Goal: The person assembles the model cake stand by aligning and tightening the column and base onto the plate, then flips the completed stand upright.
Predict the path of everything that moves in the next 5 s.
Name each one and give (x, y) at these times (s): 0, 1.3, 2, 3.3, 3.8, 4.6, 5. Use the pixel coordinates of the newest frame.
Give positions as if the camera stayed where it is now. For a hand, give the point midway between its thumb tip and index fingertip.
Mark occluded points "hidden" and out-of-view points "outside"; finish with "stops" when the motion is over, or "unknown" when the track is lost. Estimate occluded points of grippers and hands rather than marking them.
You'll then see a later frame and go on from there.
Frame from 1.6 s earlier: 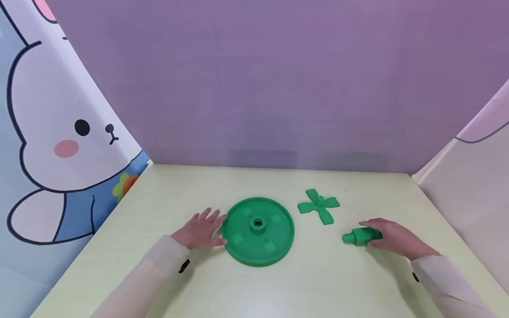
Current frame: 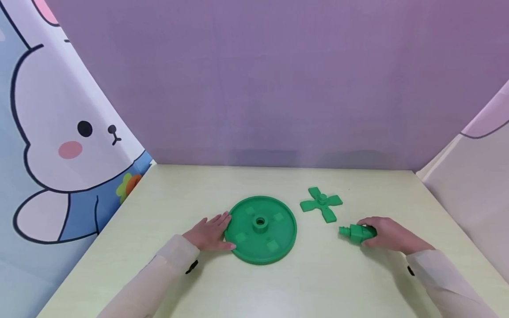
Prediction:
green threaded column: (359, 233) (322, 219) (296, 214) (273, 212) (270, 210) (266, 210) (263, 212)
right hand: (359, 237) (322, 222) (298, 217) (274, 213) (270, 210) (259, 206) (256, 207)

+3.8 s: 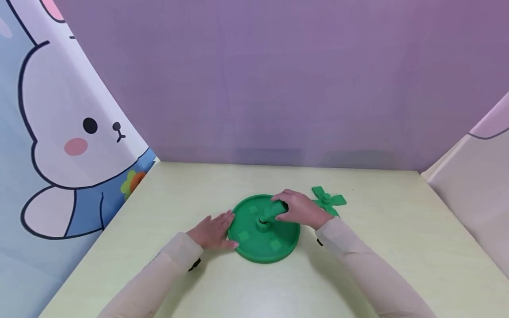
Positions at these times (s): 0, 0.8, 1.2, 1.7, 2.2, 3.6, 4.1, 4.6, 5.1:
right hand: (272, 211) (262, 208) (259, 208) (259, 205) stops

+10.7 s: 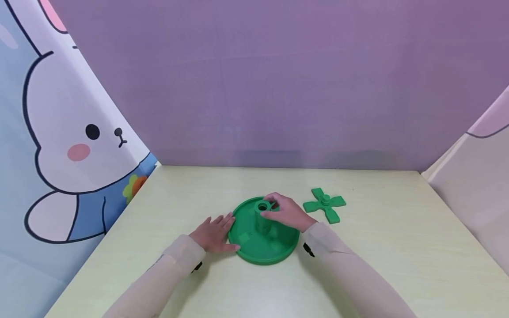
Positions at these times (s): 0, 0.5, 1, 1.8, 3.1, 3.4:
right hand: (260, 206) (260, 207) (260, 204) (258, 210) (251, 212) (256, 208)

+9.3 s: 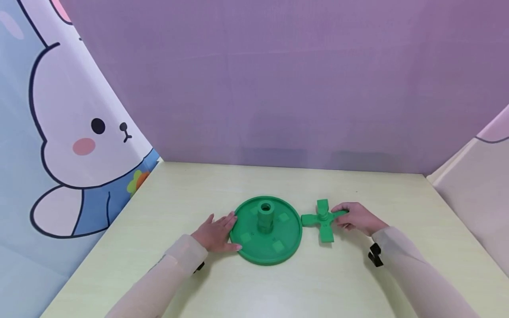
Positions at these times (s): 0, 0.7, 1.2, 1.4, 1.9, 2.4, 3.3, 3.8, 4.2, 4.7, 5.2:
green cross-shaped base: (324, 218) (328, 216) (325, 202) (320, 200) (302, 199) (288, 196) (274, 192) (269, 195) stops
right hand: (331, 218) (336, 218) (332, 204) (327, 203) (308, 202) (294, 199) (280, 196) (277, 200) stops

